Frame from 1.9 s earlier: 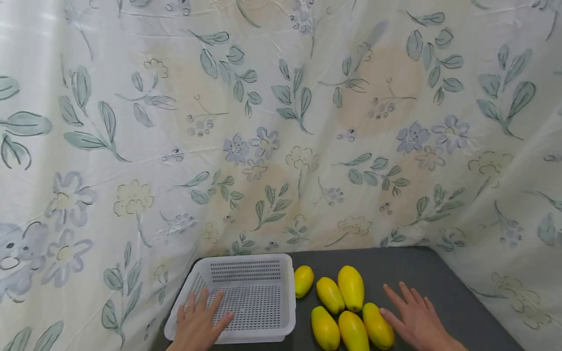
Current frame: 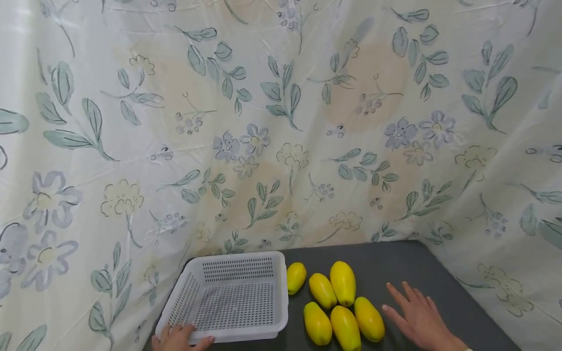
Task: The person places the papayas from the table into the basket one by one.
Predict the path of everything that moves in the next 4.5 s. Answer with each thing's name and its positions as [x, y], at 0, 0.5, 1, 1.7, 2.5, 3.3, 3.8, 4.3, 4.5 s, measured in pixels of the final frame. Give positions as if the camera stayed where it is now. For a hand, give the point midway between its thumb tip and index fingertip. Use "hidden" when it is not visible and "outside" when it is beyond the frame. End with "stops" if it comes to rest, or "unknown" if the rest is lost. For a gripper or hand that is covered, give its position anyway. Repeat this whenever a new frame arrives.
yellow papaya: [369, 319] [369, 319] [369, 319] [369, 319] [369, 316] [344, 286] [325, 277] [263, 293] [258, 299]
right hand: [386, 297] [386, 291] [391, 278] [369, 303] [364, 304] [342, 272] [323, 267] [261, 284] [253, 291]

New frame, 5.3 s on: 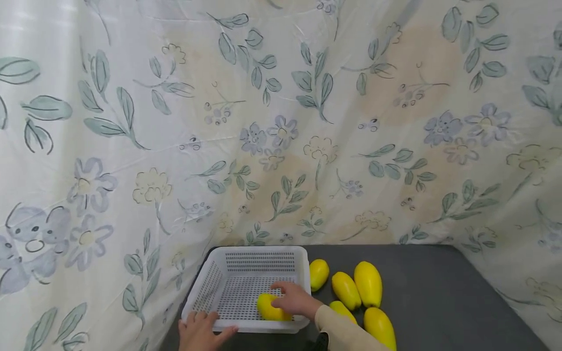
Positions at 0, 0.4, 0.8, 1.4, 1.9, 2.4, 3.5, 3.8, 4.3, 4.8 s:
yellow papaya: [379, 328] [379, 328] [379, 328] [379, 328] [379, 328] [379, 328] [378, 323] [384, 307] [388, 295] [387, 296]
right hand: [272, 297] [301, 278] [377, 267] [417, 270] [409, 274] [383, 305] [375, 308] [381, 291] [385, 279] [386, 281]

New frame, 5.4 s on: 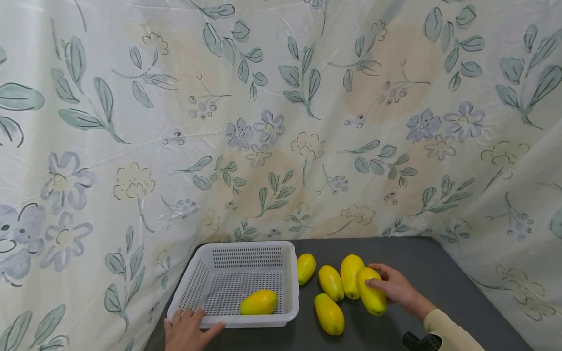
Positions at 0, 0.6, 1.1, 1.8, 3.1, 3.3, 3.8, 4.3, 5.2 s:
yellow papaya: [371, 291] [359, 286] [298, 285] [277, 290] [278, 302] stops
right hand: [369, 274] [356, 270] [295, 270] [273, 276] [307, 267] [338, 266] [384, 273] [380, 274] [331, 298]

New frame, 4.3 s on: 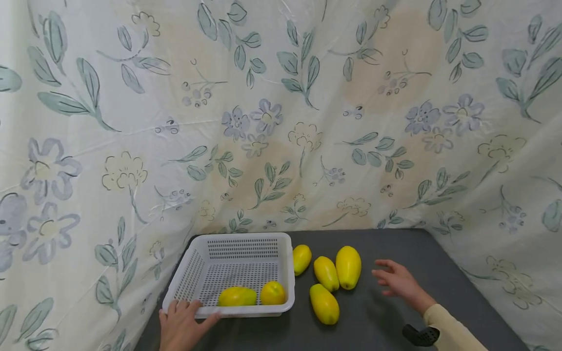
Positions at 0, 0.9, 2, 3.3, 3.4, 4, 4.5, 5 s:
yellow papaya: [324, 304] [324, 304] [321, 298] [324, 269] [323, 269] [283, 264] [267, 268] [258, 271]
right hand: [375, 266] [326, 290] [320, 289] [324, 259] [322, 258] [281, 255] [264, 260] [256, 263]

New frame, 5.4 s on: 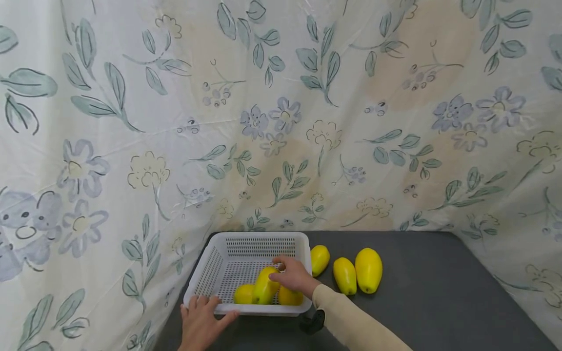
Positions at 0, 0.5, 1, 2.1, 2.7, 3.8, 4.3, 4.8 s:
yellow papaya: [266, 286] [276, 270] [283, 274] [289, 271] stops
right hand: [272, 270] [275, 268] [285, 265] [397, 266] [396, 268] [385, 262] [377, 258] [375, 259]

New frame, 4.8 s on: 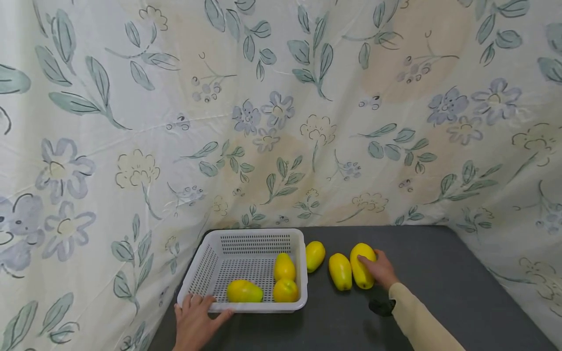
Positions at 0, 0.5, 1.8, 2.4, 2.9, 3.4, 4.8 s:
large yellow papaya: [364, 265] [368, 266] [380, 290] [370, 279] [315, 266] [286, 269] [264, 282]
right hand: [370, 254] [376, 255] [387, 274] [375, 264] [319, 252] [287, 256] [312, 246]

